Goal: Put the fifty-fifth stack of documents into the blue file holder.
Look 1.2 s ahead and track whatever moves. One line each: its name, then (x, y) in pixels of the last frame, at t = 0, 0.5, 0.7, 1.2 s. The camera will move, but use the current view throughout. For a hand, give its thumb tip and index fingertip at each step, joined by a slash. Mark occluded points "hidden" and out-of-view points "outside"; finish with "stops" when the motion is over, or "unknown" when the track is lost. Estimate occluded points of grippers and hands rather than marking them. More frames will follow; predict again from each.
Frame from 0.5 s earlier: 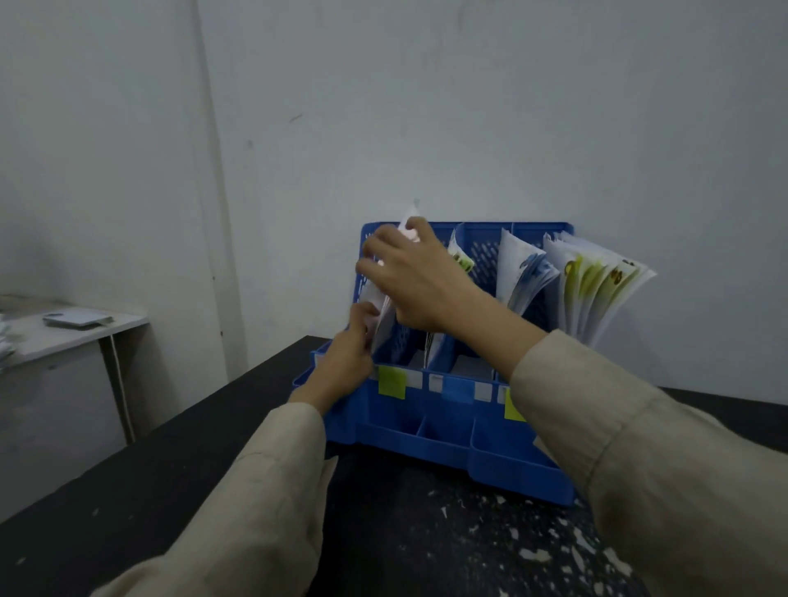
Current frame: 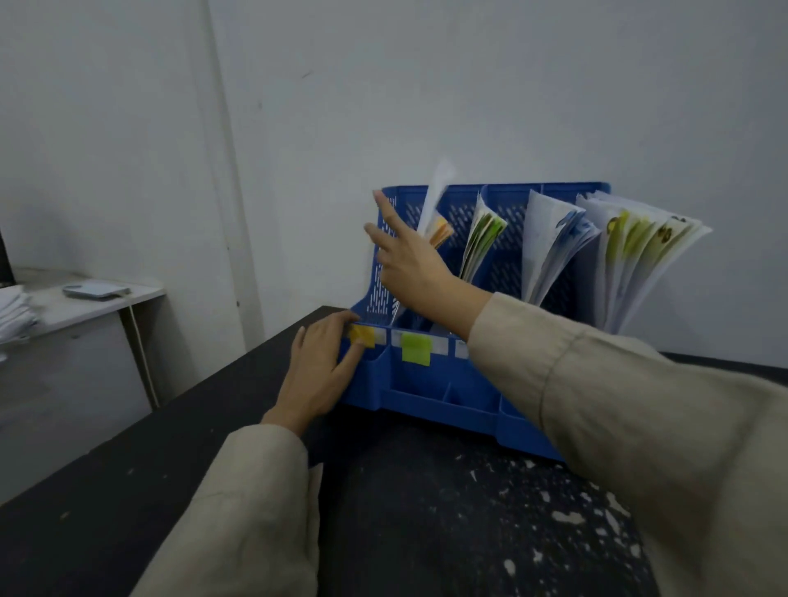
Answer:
stack of white documents with orange print: (425, 236) (414, 249) stops
right hand: (404, 280)/(400, 267) (385, 317)/(386, 310) (380, 293)/(378, 284) (402, 304)/(401, 293)

